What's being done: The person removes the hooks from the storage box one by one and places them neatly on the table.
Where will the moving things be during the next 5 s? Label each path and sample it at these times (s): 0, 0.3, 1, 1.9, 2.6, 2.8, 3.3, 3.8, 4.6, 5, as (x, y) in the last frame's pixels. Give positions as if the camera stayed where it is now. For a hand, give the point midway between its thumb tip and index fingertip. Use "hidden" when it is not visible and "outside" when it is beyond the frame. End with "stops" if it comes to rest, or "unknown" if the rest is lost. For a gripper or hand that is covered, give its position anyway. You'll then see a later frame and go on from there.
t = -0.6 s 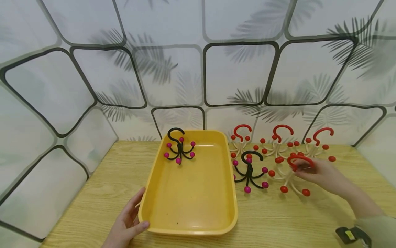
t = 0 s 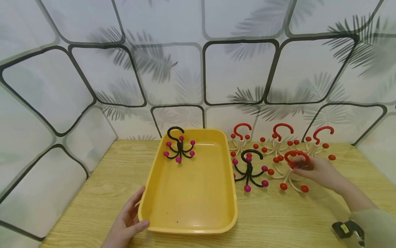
black multi-prong hanger with pink ball tips: (179, 147) (179, 147) (179, 147) (179, 147) (179, 147) (179, 147) (179, 147) (179, 147) (178, 152) (177, 156)
right hand: (292, 168) (291, 168) (291, 166) (277, 146) (223, 139) (212, 134) (184, 131) (175, 140) (176, 149) (175, 154)

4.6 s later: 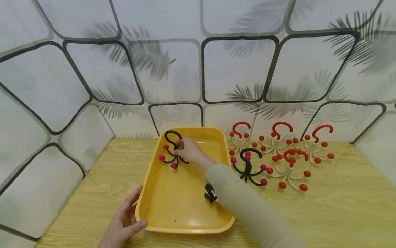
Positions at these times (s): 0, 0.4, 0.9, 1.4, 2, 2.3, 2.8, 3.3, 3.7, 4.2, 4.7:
black multi-prong hanger with pink ball tips: (176, 151) (175, 155) (174, 155) (185, 157) (227, 169) (257, 177) (300, 189) (337, 181) (341, 177) (337, 177) (336, 180)
right hand: (174, 148) (173, 153) (173, 154) (184, 156) (228, 167) (258, 174) (302, 183) (338, 176) (342, 172) (338, 172) (337, 174)

